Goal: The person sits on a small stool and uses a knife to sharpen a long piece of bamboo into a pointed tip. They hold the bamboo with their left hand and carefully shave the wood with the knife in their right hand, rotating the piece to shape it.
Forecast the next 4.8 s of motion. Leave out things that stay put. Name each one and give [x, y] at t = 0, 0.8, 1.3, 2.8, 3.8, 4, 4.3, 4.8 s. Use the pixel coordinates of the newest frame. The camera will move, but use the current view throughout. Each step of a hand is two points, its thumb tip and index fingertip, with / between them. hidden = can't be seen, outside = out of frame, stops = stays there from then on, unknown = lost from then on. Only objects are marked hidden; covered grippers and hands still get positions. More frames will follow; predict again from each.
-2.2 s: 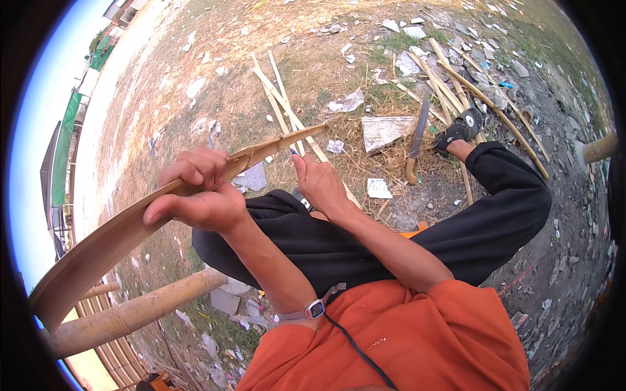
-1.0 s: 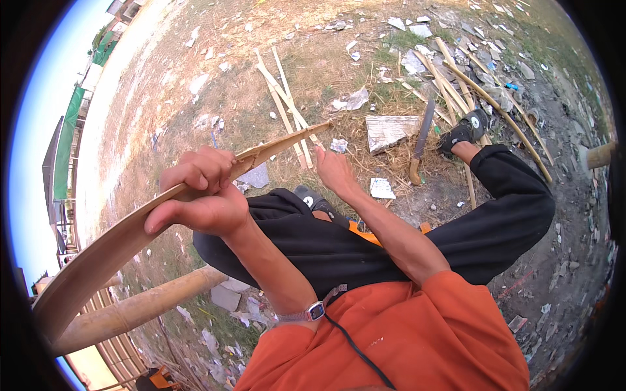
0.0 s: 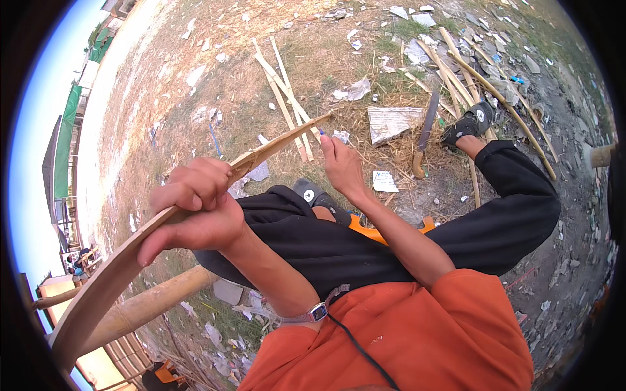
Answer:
long split bamboo strip: [238, 168] [244, 171] [239, 172] [237, 174] [246, 173] [239, 193] [221, 229] [269, 205]
small blue-handled knife: [322, 132] [296, 154] [315, 154] [307, 138] [310, 151] [308, 156] [307, 167] [344, 166]
left hand: [140, 270]/[193, 209] [151, 280]/[201, 215] [149, 274]/[204, 208] [145, 273]/[198, 208] [153, 302]/[208, 230] [154, 340]/[197, 265] [120, 367]/[153, 318] [175, 338]/[223, 271]
right hand: [322, 139]/[325, 155] [304, 164]/[313, 169] [318, 156]/[324, 178] [313, 141]/[320, 160] [314, 155]/[323, 179] [316, 163]/[326, 186] [317, 171]/[325, 195] [343, 174]/[348, 192]

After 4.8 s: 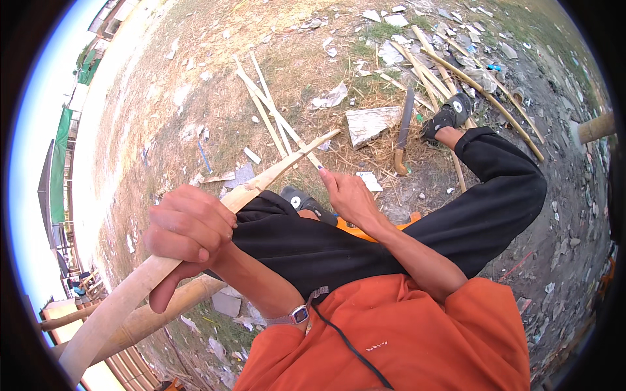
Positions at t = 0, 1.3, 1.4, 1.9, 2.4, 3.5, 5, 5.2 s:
long split bamboo strip: [238, 197] [130, 237] [132, 236] [130, 240] [129, 220] [112, 103] [150, 122] [152, 136]
small blue-handled knife: [319, 167] [314, 163] [313, 168] [311, 177] [309, 149] [288, 117] [284, 124] [269, 129]
left hand: [161, 319]/[200, 255] [150, 242]/[178, 210] [154, 246]/[182, 208] [147, 243]/[178, 207] [144, 229]/[180, 192] [126, 98]/[181, 92] [99, 96]/[130, 90] [95, 115]/[128, 112]
right hand: [318, 174]/[327, 191] [317, 171]/[329, 187] [315, 174]/[326, 189] [314, 181]/[324, 198] [314, 154]/[325, 170] [301, 120]/[312, 143] [296, 137]/[299, 151] [279, 143]/[287, 157]

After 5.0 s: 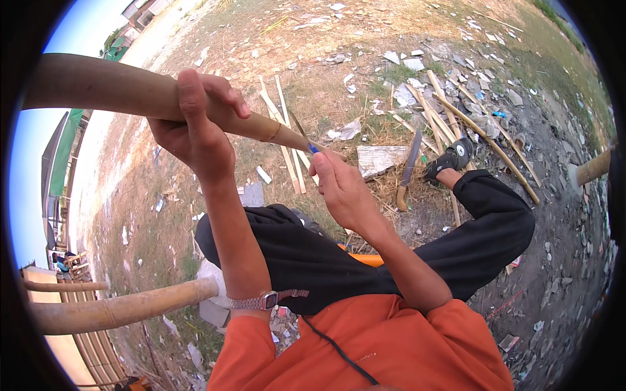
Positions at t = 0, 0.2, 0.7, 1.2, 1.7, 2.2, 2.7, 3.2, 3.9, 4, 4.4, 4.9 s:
long split bamboo strip: [220, 113] [220, 125] [236, 135] [238, 141] [235, 138] [209, 145] [265, 133] [275, 127] [307, 137] [299, 133] [307, 127] [321, 124]
small blue-handled knife: [311, 146] [300, 146] [318, 158] [311, 161] [332, 167] [336, 166] [318, 145] [365, 101] [297, 192] [328, 160] [320, 179] [307, 183]
left hand: [186, 76]/[205, 83] [182, 90]/[199, 99] [168, 98]/[177, 113] [163, 103]/[176, 106] [161, 101]/[178, 109] [108, 150]/[130, 137] [327, 139]/[316, 114] [255, 174]/[204, 133] [254, 213]/[229, 168] [248, 207]/[223, 166] [265, 173]/[227, 160] [273, 184]/[253, 156]
right hand: [320, 158]/[319, 171] [308, 159]/[310, 173] [320, 165]/[323, 176] [319, 170]/[321, 179] [330, 169]/[333, 178] [330, 166]/[334, 180] [333, 98]/[310, 116] [365, 112]/[353, 126] [300, 211]/[317, 202] [331, 181]/[344, 179] [324, 203]/[329, 188] [309, 213]/[315, 179]

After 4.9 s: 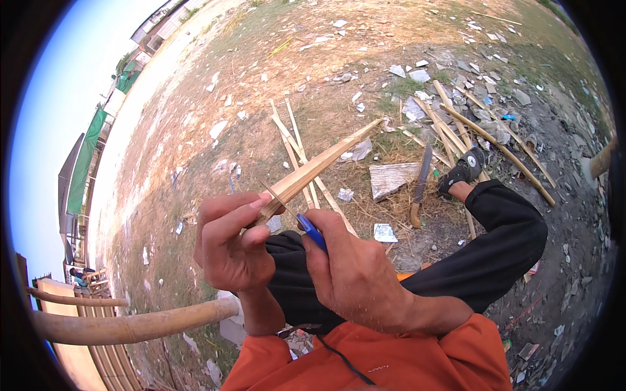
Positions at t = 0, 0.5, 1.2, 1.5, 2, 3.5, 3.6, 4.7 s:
long split bamboo strip: [308, 171] [310, 168] [323, 166] [331, 166] [327, 164] [308, 162] [307, 164] [312, 163]
small blue-handled knife: [303, 221] [298, 204] [319, 196] [339, 187] [361, 160] [308, 219] [307, 221] [358, 177]
left hand: [265, 230]/[251, 202] [266, 206]/[254, 194] [274, 212]/[259, 197] [284, 223]/[262, 200] [263, 216]/[248, 196] [275, 205]/[259, 191] [275, 206]/[259, 192] [256, 205]/[241, 194]
right hand: [306, 248]/[310, 218] [324, 223]/[326, 208] [336, 209]/[343, 200] [344, 198]/[353, 193] [361, 176]/[368, 173] [312, 244]/[315, 225] [311, 245]/[315, 226] [354, 186]/[362, 183]

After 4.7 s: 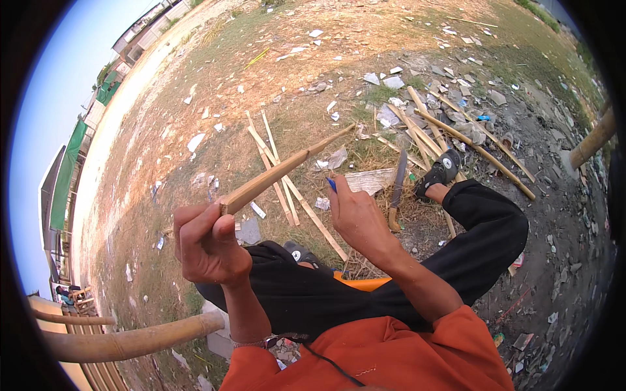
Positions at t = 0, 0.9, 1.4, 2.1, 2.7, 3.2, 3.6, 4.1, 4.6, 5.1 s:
long split bamboo strip: [282, 169] [296, 168] [309, 174] [300, 169] [295, 169] [300, 172] [304, 171] [307, 167] [312, 169] [295, 170]
small blue-handled knife: [331, 182] [331, 158] [373, 164] [307, 203] [311, 217] [359, 179] [309, 207] [333, 184] [321, 185] [339, 164]
left hand: [229, 213]/[214, 202] [243, 232]/[223, 208] [275, 240]/[249, 212] [257, 237]/[239, 208] [268, 243]/[246, 213] [260, 228]/[238, 213] [264, 221]/[240, 212] [254, 229]/[233, 215] [263, 235]/[237, 215] [250, 229]/[227, 212]
right hand: [327, 191]/[335, 188] [333, 171]/[341, 169] [370, 171]/[372, 171] [312, 216]/[319, 208] [313, 230]/[319, 220] [356, 180]/[363, 182] [312, 226]/[322, 218] [329, 202]/[338, 200] [325, 194]/[331, 189] [339, 168]/[347, 168]

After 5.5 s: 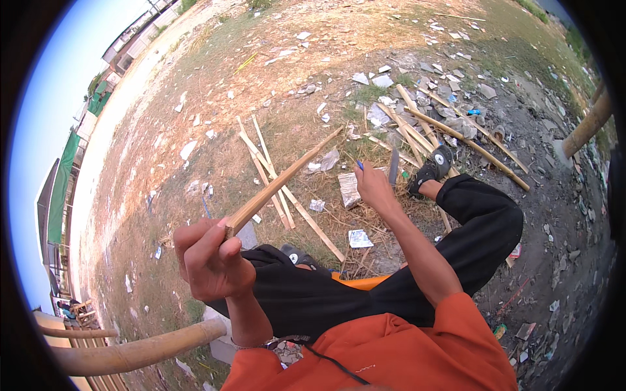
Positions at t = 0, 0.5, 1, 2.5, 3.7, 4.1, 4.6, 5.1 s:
long split bamboo strip: [280, 181] [284, 186] [282, 182] [285, 183] [278, 181] [277, 179] [298, 181] [291, 186]
small blue-handled knife: [359, 164] [331, 181] [318, 200] [323, 183] [329, 186] [323, 178] [327, 172] [331, 158]
left hand: [238, 241]/[219, 222] [262, 244]/[239, 220] [250, 232]/[228, 223] [256, 233]/[232, 219] [253, 220]/[232, 211] [247, 224]/[225, 214] [271, 229]/[247, 217] [282, 232]/[256, 221]
right hand: [358, 170]/[365, 171] [329, 196]/[339, 194] [318, 214]/[327, 209] [325, 192]/[331, 189] [329, 196]/[334, 199] [323, 190]/[328, 192] [328, 178]/[334, 182] [333, 166]/[340, 170]

